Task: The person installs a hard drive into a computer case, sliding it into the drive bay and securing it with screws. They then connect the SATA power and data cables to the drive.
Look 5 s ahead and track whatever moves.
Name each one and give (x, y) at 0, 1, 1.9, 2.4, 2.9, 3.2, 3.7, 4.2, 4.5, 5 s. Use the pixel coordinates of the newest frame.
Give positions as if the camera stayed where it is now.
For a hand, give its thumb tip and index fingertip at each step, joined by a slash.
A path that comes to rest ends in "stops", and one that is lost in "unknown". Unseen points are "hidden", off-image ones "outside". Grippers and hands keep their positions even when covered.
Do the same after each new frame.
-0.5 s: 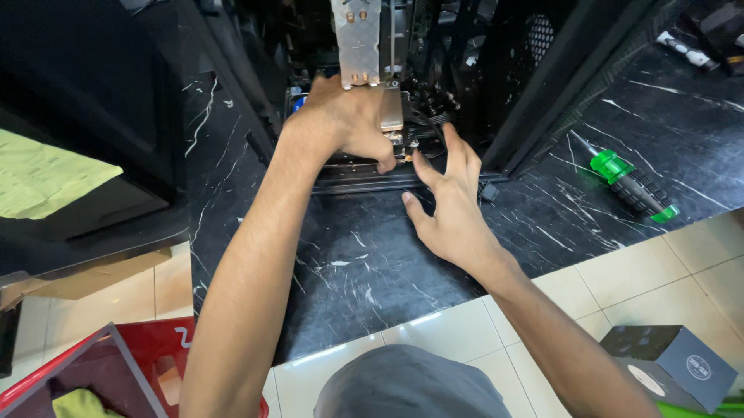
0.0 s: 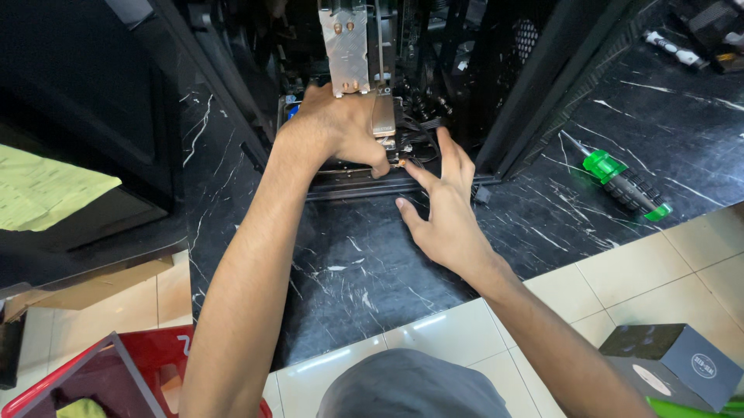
stack of hard drives with silver SSD: (363, 130) (364, 128) (361, 127) (353, 130) (340, 131) stops
left hand: (380, 173)/(381, 124) (395, 177)/(381, 126) (394, 184)/(375, 123) (377, 188)/(335, 93) (350, 175)/(304, 108) (343, 173)/(304, 107) (329, 181)/(315, 108) (382, 200)/(292, 166) (374, 198)/(280, 172) (370, 204)/(282, 166)
right hand: (398, 201)/(403, 161) (401, 206)/(408, 157) (399, 202)/(413, 158) (408, 190)/(415, 148) (399, 164)/(375, 99) (380, 174)/(379, 89) (379, 172)/(388, 101) (382, 174)/(388, 97) (381, 171)/(388, 91) (381, 171)/(394, 92)

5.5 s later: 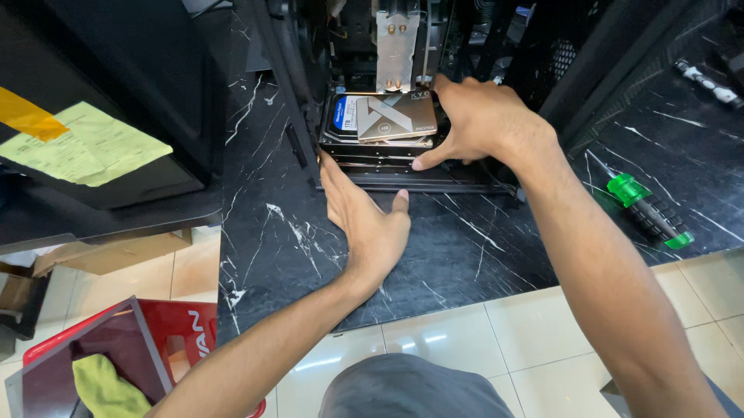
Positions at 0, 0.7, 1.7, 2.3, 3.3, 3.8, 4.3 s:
black SATA cable: (491, 176) (491, 176) hidden (488, 136) (490, 111) (482, 103) (482, 131)
left hand: (402, 194)/(323, 152) (405, 202)/(320, 149) (433, 210)/(360, 139) (413, 142)/(406, 108) (419, 149)/(441, 107) (417, 144)/(416, 100) (401, 139)/(427, 105)
right hand: (415, 173)/(437, 92) (419, 164)/(441, 97) (465, 156)/(446, 86) (508, 163)/(522, 126) (519, 89)/(528, 64) (506, 80)/outside (493, 148)/(499, 136)

